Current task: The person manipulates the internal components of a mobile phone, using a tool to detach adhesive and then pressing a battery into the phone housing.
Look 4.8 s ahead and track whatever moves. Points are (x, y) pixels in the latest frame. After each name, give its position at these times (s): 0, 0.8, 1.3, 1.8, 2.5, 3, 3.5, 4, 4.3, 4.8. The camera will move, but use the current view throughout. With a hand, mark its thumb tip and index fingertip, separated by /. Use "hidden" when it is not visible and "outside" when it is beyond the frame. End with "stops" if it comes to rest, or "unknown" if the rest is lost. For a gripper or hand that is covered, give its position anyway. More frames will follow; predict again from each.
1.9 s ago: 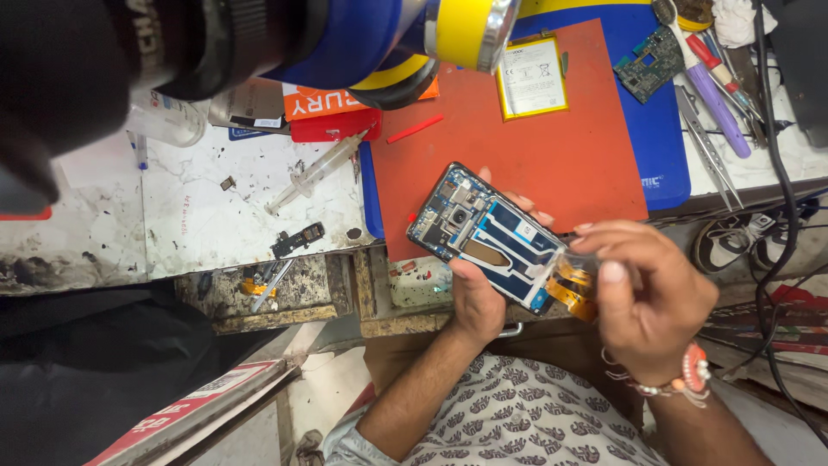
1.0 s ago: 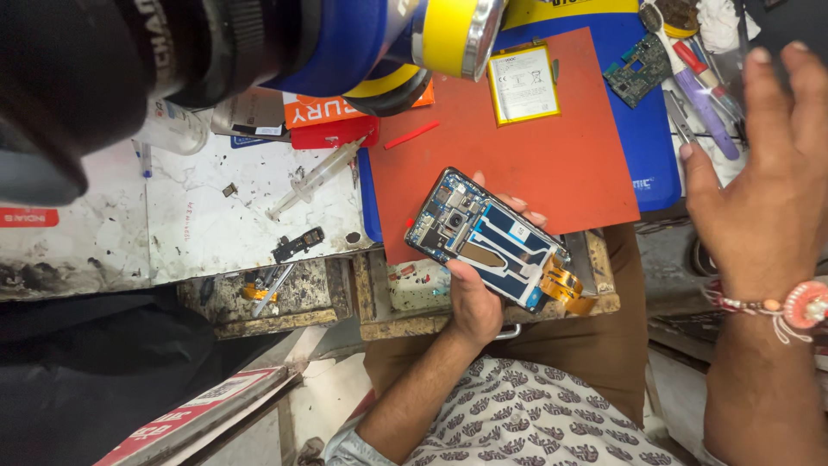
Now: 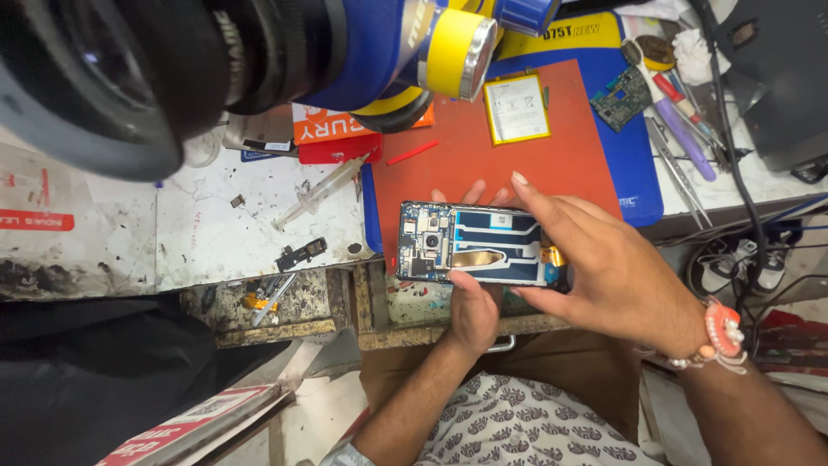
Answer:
opened smartphone: (481, 245) (497, 207) (501, 200) (500, 191) stops
left hand: (455, 280)/(441, 194) (361, 307)/(394, 239) (434, 283)/(388, 214) (448, 235)/(417, 194) (454, 232)/(431, 202) (449, 229)/(429, 202) stops
right hand: (522, 296)/(518, 172) (538, 245)/(507, 141) (535, 245)/(510, 139) (531, 241)/(508, 139) (486, 209)/(484, 202) (489, 209)/(478, 204) (488, 205)/(476, 197) (488, 203)/(478, 194) (488, 203)/(480, 195) (534, 191)/(521, 181)

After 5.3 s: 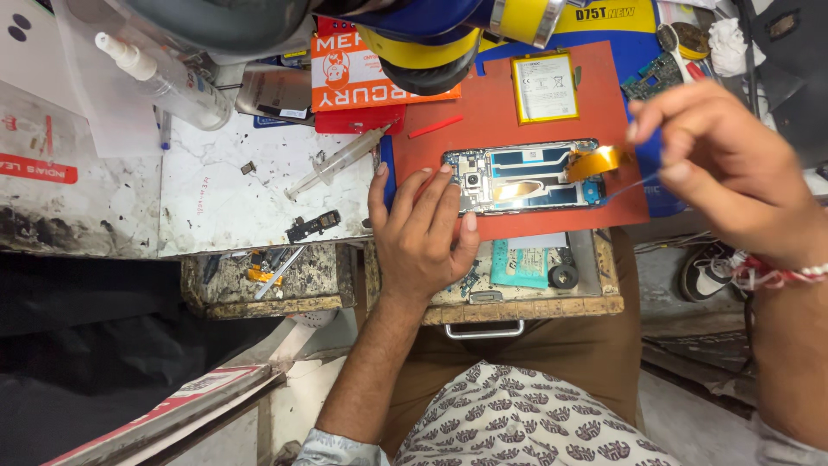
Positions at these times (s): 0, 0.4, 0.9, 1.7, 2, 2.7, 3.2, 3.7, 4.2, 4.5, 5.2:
right hand: (666, 169)/(672, 166) (715, 222)/(715, 222) (690, 186)/(668, 160) (511, 180)/(495, 163) (504, 178)/(496, 166) (513, 177)/(498, 168) (508, 174)/(494, 163) (510, 174)/(493, 168) (510, 174)/(494, 167) (520, 174)/(510, 163) (512, 180)/(512, 165)

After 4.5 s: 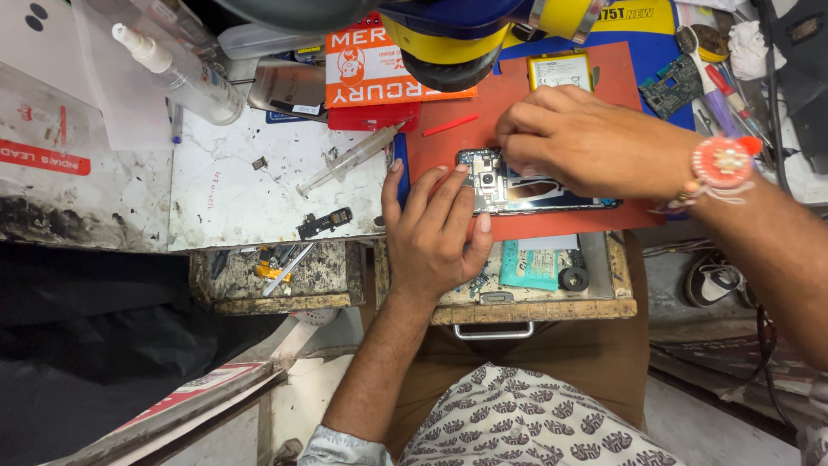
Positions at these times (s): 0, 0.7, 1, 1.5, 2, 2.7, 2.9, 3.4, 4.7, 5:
blue adhesive backing strip: hidden hidden hidden hidden hidden (551, 155) (599, 141) hidden (777, 228) (777, 228)
left hand: (483, 213)/(466, 192) (481, 215)/(464, 191) (481, 215)/(464, 190) (480, 215)/(463, 189) (481, 216)/(464, 190) (480, 215)/(463, 189) (479, 216)/(462, 188) (481, 217)/(465, 189) (601, 193)/(632, 92) (590, 193)/(603, 103)
right hand: (534, 177)/(524, 165) (527, 183)/(528, 168) (525, 181)/(520, 156) (524, 179)/(513, 170) (527, 178)/(511, 169) (581, 173)/(568, 158) (637, 140)/(638, 130) (787, 199)/(764, 168) (629, 214)/(650, 203) (626, 211)/(656, 208)

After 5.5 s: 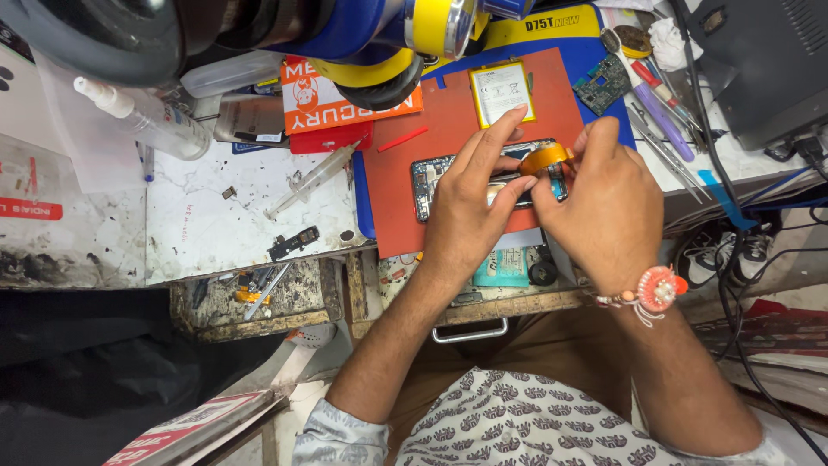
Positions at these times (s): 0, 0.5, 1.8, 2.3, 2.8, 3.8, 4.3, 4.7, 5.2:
wide orange flex cable: (543, 158) (534, 161) (509, 183) (507, 185) (507, 185) (508, 186) (499, 188) (484, 192) (485, 193)
left hand: (532, 185)/(521, 106) (523, 182)/(515, 103) (494, 201)/(491, 135) (493, 201)/(495, 135) (493, 202)/(495, 138) (491, 203)/(496, 140) (489, 204)/(486, 140) (473, 203)/(465, 145) (457, 219)/(445, 172)
right hand: (540, 177)/(586, 148) (534, 177)/(580, 144) (536, 178)/(574, 143) (527, 173)/(572, 143) (537, 178)/(577, 141) (540, 174)/(572, 146) (509, 208)/(518, 198) (484, 212)/(482, 192) (482, 211)/(476, 198)

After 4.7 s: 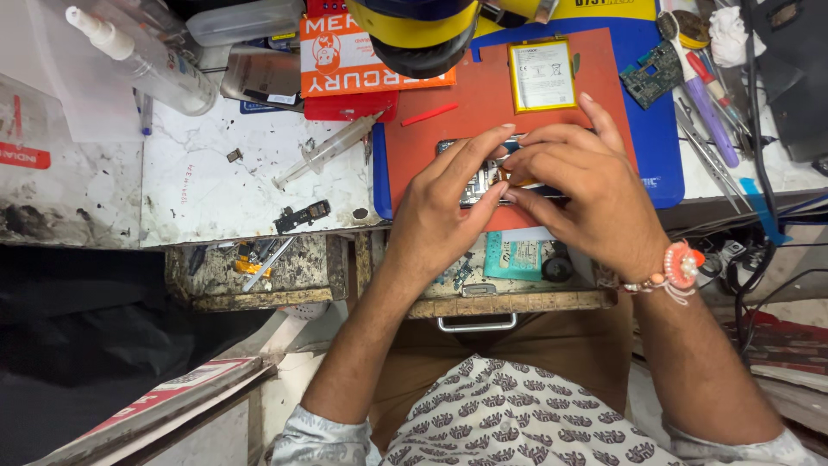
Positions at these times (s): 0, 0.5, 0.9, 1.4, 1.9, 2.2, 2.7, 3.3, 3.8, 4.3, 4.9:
left hand: (505, 189)/(508, 125) (484, 204)/(480, 153) (488, 211)/(483, 184) (484, 212)/(483, 185) (480, 214)/(485, 189) (478, 214)/(484, 188) (479, 216)/(481, 191) (473, 222)/(480, 188) (477, 221)/(486, 184) stops
right hand: (514, 200)/(516, 178) (512, 199)/(508, 184) (513, 199)/(503, 189) (518, 201)/(504, 186) (520, 204)/(508, 188) (521, 204)/(506, 188) (523, 207)/(500, 186) (528, 219)/(511, 197) (528, 215)/(510, 191) (525, 225)/(530, 178) (492, 230)/(495, 192)

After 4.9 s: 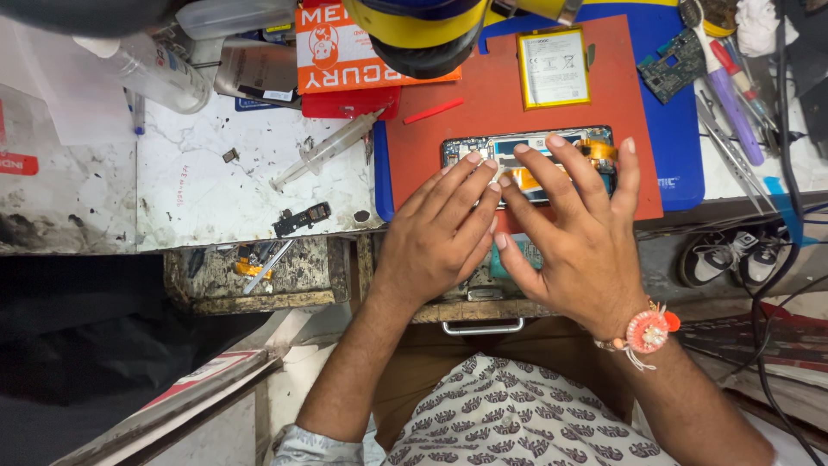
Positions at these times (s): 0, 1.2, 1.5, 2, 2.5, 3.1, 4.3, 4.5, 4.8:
narrow orange flex cable: (598, 149) (598, 149) (619, 145) (629, 143) (630, 134) (624, 143) (589, 154) (574, 158) (554, 161)
left hand: (490, 223)/(495, 184) (492, 224)/(496, 184) (492, 223)/(493, 184) (502, 222)/(505, 179) (595, 165)/(609, 86) (581, 158)/(603, 107) (557, 153)/(570, 114) (539, 158)/(545, 116) (527, 163)/(528, 125)
right hand: (502, 233)/(506, 193) (597, 213)/(618, 196) (569, 200)/(587, 158) (596, 190)/(609, 156) (631, 155)/(648, 119) (590, 152)/(629, 76) (593, 141)/(615, 83) (596, 138)/(614, 88) (555, 162)/(563, 135)

